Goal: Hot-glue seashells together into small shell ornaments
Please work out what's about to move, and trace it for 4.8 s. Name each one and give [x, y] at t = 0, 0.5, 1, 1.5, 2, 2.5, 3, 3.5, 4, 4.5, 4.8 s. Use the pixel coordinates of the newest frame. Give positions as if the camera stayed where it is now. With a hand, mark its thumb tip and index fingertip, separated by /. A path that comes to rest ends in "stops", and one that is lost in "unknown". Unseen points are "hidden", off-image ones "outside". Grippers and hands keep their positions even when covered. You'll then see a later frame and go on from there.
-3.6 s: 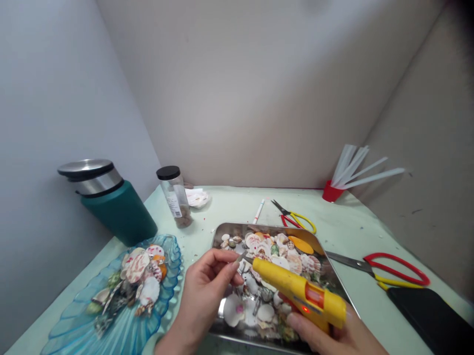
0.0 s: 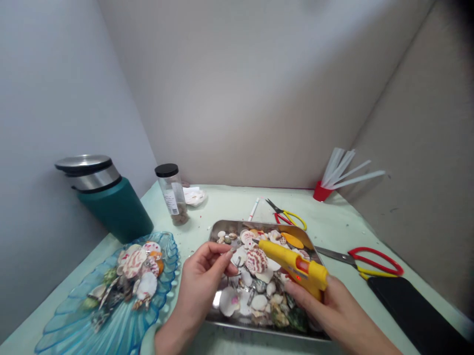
yellow hot glue gun: [298, 267] [288, 284] [281, 288] stops
small silver metal clip: [233, 248] [225, 243] [207, 238] [208, 239] [234, 252] [237, 253] [238, 256] stops
brown-and-white spotted shell: hidden hidden hidden [234, 240] [245, 243] [249, 249] [244, 253] stops
left hand: [234, 251]/[231, 251] [223, 246]/[222, 246] [206, 237]/[205, 236] [208, 236]/[207, 237] [235, 254]/[232, 254] [236, 256]/[235, 257] [239, 260]/[239, 260] [241, 259]/[239, 259] [235, 252]/[233, 256] [237, 255]/[235, 258] [239, 259]/[237, 262]
right hand: [285, 284]/[280, 284] [295, 284]/[292, 266] [230, 255]/[230, 249] [236, 241]/[234, 242] [251, 251]/[243, 245] [252, 246]/[247, 246] [245, 257]/[244, 254] [246, 258]/[243, 253] [253, 262]/[243, 241] [250, 257]/[251, 268] [244, 256]/[248, 264]

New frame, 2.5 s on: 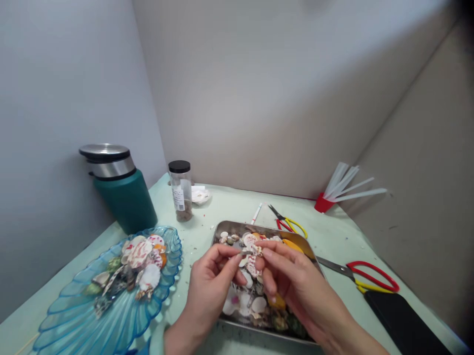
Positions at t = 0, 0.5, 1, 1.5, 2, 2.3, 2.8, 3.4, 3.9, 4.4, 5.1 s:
small silver metal clip: [245, 252] [245, 256] [247, 256] [244, 255] [245, 253] [247, 257] [278, 243] [313, 244] [316, 243] [309, 241] [290, 241]
brown-and-white spotted shell: [258, 249] [251, 253] [252, 252] [251, 251] [252, 252] [253, 254] [281, 239] [320, 239] [323, 237] [316, 235] [297, 236]
left hand: [244, 256]/[242, 257] [247, 259]/[245, 260] [249, 258]/[245, 259] [243, 252]/[240, 256] [245, 254]/[242, 258] [247, 258]/[244, 261] [225, 231]/[220, 228] [232, 239]/[232, 244] [225, 277]/[228, 280] [241, 287]/[247, 290] [279, 239]/[277, 237]
right hand: [262, 246]/[255, 247] [253, 258]/[251, 255] [254, 258]/[250, 254] [260, 262]/[251, 242] [257, 258]/[257, 268] [252, 256]/[255, 264] [277, 246]/[278, 253] [316, 245]/[316, 250] [316, 245]/[318, 250] [311, 243]/[312, 248] [292, 243]/[294, 248]

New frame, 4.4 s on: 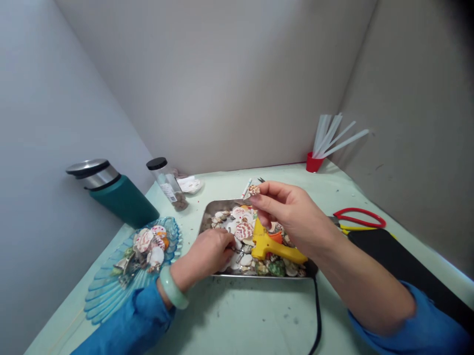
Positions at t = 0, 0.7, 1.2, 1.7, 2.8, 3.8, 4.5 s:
brown-and-white spotted shell: [254, 190] [247, 196] [242, 202] [241, 203] [240, 199] [241, 202] [241, 203]
small brown shell: hidden [227, 201] [235, 203] stops
left hand: [228, 250]/[234, 251] [227, 201]/[228, 201] [235, 202]/[235, 203] [234, 203]/[234, 207] [235, 204]/[235, 204] [235, 211]/[241, 200] [231, 209]/[244, 199]
right hand: [249, 198]/[253, 202] [242, 202]/[247, 206] [236, 204]/[239, 211] [235, 205]/[237, 212] [235, 205]/[241, 215] [237, 206]/[244, 216] [239, 209]/[246, 219]

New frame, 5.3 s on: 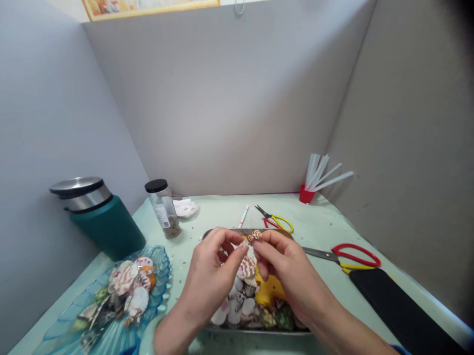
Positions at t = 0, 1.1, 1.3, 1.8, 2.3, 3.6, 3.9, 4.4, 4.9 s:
left hand: [244, 245]/[245, 246] [244, 238]/[241, 250] [245, 240]/[242, 251] [249, 245]/[247, 233] [244, 240]/[245, 238] [244, 240]/[244, 240] [248, 249]/[249, 239] stops
right hand: [251, 239]/[256, 251] [255, 237]/[254, 232] [254, 242]/[249, 226] [254, 241]/[250, 233] [254, 240]/[253, 231] [251, 245]/[249, 237] stops

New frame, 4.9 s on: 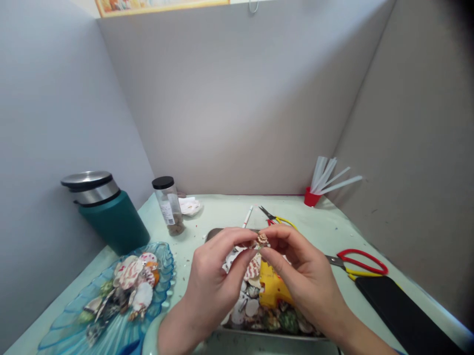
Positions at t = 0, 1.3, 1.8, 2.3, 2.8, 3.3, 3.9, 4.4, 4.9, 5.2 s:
left hand: [252, 251]/[261, 242] [257, 244]/[255, 249] [255, 247]/[253, 235] [253, 249]/[256, 246] [255, 244]/[253, 240] [257, 244]/[256, 240] [253, 250]/[255, 248] [252, 252]/[257, 244] [251, 252]/[261, 246] [251, 254]/[259, 248]
right hand: [264, 247]/[260, 238] [261, 243]/[257, 250] [263, 238]/[262, 249] [261, 241]/[260, 251] [263, 240]/[260, 245] [261, 243]/[260, 249] [260, 242]/[259, 249] [260, 243]/[258, 248] [258, 242]/[258, 252] [258, 243]/[258, 254]

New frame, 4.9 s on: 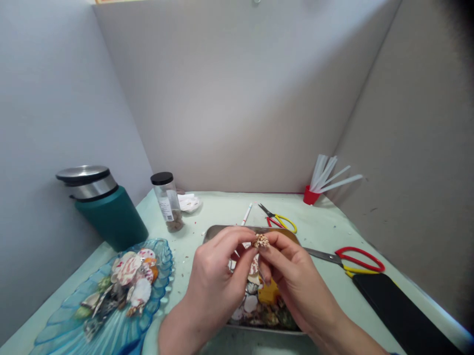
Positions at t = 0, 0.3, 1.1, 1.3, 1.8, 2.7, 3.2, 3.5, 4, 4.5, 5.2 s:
brown-and-white spotted shell: [262, 241] [263, 241] [262, 239] [262, 240] [263, 240] [265, 239] [266, 239] [261, 241] [241, 267] [236, 274] [237, 274]
left hand: [251, 248]/[261, 243] [251, 250]/[259, 244] [251, 250]/[258, 244] [251, 249]/[258, 242] [252, 247]/[263, 244] [253, 246]/[257, 234] [257, 234]/[252, 236] [253, 231]/[255, 232] [234, 230]/[251, 237] [239, 237]/[256, 243] [231, 233]/[251, 232]
right hand: [259, 238]/[258, 249] [258, 239]/[258, 250] [257, 237]/[256, 247] [258, 238]/[256, 247] [260, 243]/[259, 250] [262, 242]/[262, 249] [277, 241]/[268, 243] [274, 242]/[263, 242] [252, 267]/[246, 269] [249, 275]/[241, 276] [256, 266]/[240, 260]

